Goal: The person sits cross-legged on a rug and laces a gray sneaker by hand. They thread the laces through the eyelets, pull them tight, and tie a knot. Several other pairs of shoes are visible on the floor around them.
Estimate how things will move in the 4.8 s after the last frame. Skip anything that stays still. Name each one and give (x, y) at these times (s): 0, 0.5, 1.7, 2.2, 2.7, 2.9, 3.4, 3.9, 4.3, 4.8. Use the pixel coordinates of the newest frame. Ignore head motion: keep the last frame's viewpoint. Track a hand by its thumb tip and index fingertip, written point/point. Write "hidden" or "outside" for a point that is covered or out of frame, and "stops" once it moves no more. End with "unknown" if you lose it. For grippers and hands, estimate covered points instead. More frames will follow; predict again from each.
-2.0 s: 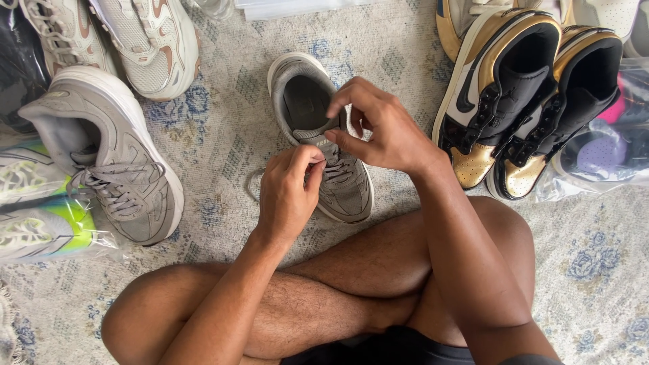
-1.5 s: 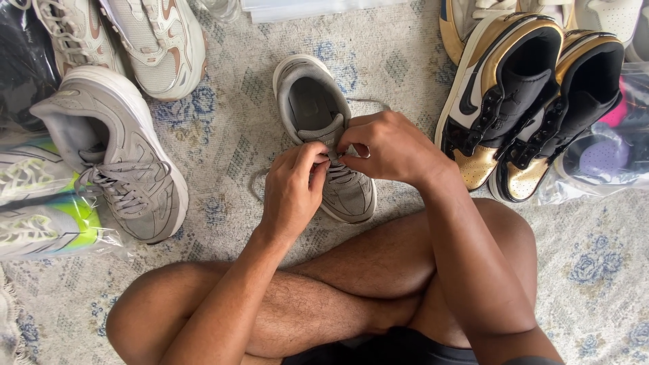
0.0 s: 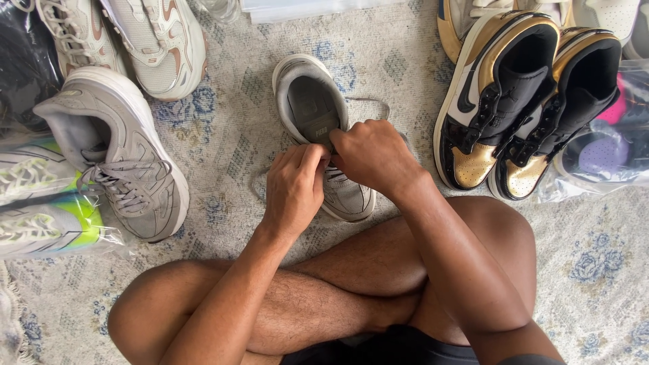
left hand: (322, 160)/(326, 160) (327, 157)/(328, 151) (300, 150)/(317, 144) (302, 160)/(309, 156) (305, 160)/(313, 160) (308, 163)/(314, 167) (312, 164)/(315, 166) (299, 163)/(301, 164) (309, 157)/(312, 160) (312, 155)/(314, 154)
right hand: (341, 153)/(351, 152) (322, 128)/(318, 116) (316, 134)/(315, 124) (319, 134)/(315, 123) (317, 134)/(312, 123) (318, 133)/(313, 125) (344, 147)/(341, 142) (335, 139)/(330, 135) (332, 138)/(328, 136) (335, 156)/(334, 150)

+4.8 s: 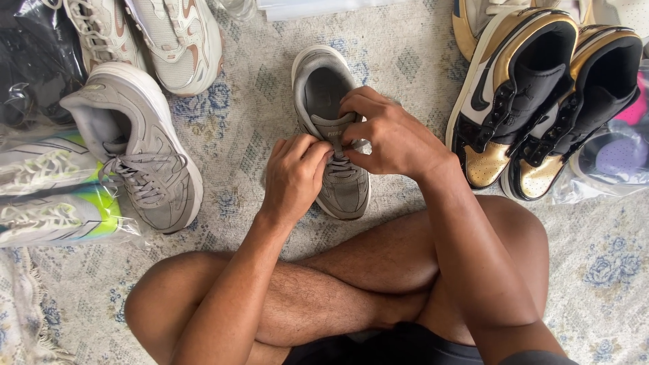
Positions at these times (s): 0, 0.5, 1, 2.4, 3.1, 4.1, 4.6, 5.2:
right hand: (350, 153)/(349, 146) (342, 154)/(356, 148) (342, 152)/(353, 147) (356, 145)/(350, 144) (371, 144)/(351, 143) (347, 154)/(359, 146) (343, 151)/(349, 147) (362, 161)/(362, 157)

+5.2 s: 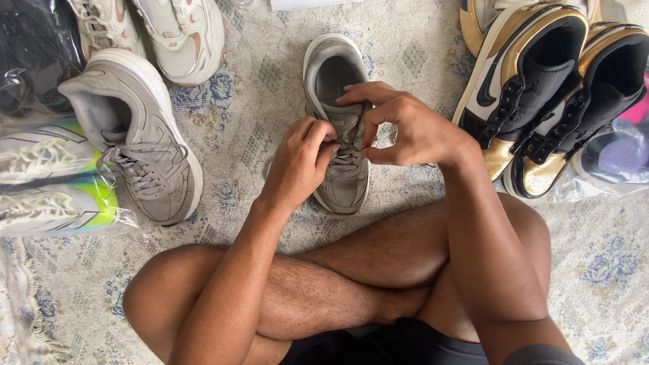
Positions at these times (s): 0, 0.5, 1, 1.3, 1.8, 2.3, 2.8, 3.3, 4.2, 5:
gray shoelace: (347, 153) (355, 148) (368, 146) (354, 144) (353, 150) (369, 142) (372, 140) (376, 138) (351, 149) (348, 152)
left hand: (333, 146)/(332, 139) (333, 146)/(333, 137) (333, 146)/(330, 136) (330, 146)/(329, 137) (321, 151)/(326, 141) (321, 162)/(322, 147) (330, 154)/(327, 151) (334, 161)/(334, 140) (331, 153)/(332, 144) (330, 155)/(335, 147)
right hand: (367, 153)/(367, 148) (411, 162)/(416, 161) (483, 150)/(499, 155) (369, 147)/(382, 145) (378, 165)/(384, 171) (459, 152)/(458, 144) (486, 127)/(499, 122) (619, 100)/(599, 101) (371, 142)/(359, 135) (360, 159)/(372, 159)

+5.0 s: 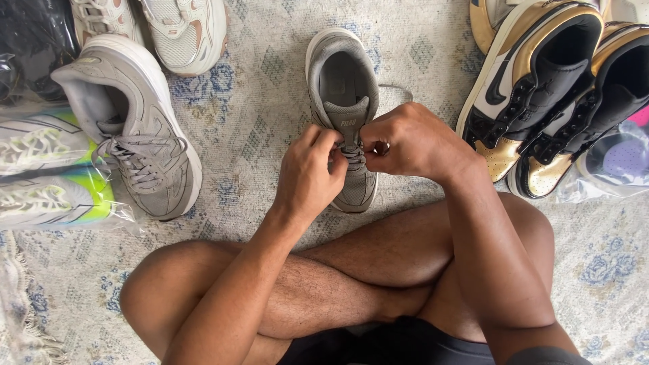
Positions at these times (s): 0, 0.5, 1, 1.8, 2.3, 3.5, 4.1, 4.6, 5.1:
right hand: (366, 158)/(379, 159) (360, 156)/(370, 156) (361, 142)/(363, 164) (359, 152)/(365, 150) (361, 148)/(359, 152) (361, 144)/(363, 158) (371, 151)/(381, 154) (381, 150)/(392, 148) (393, 146)/(394, 145)

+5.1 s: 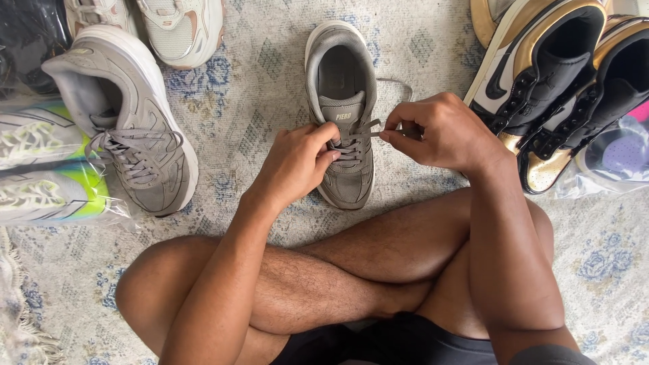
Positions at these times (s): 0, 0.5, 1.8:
left hand: (331, 157)/(337, 142) (334, 157)/(336, 148) (344, 117)/(330, 74)
right hand: (394, 137)/(394, 136) (387, 139)/(394, 142) (383, 181)/(392, 183)

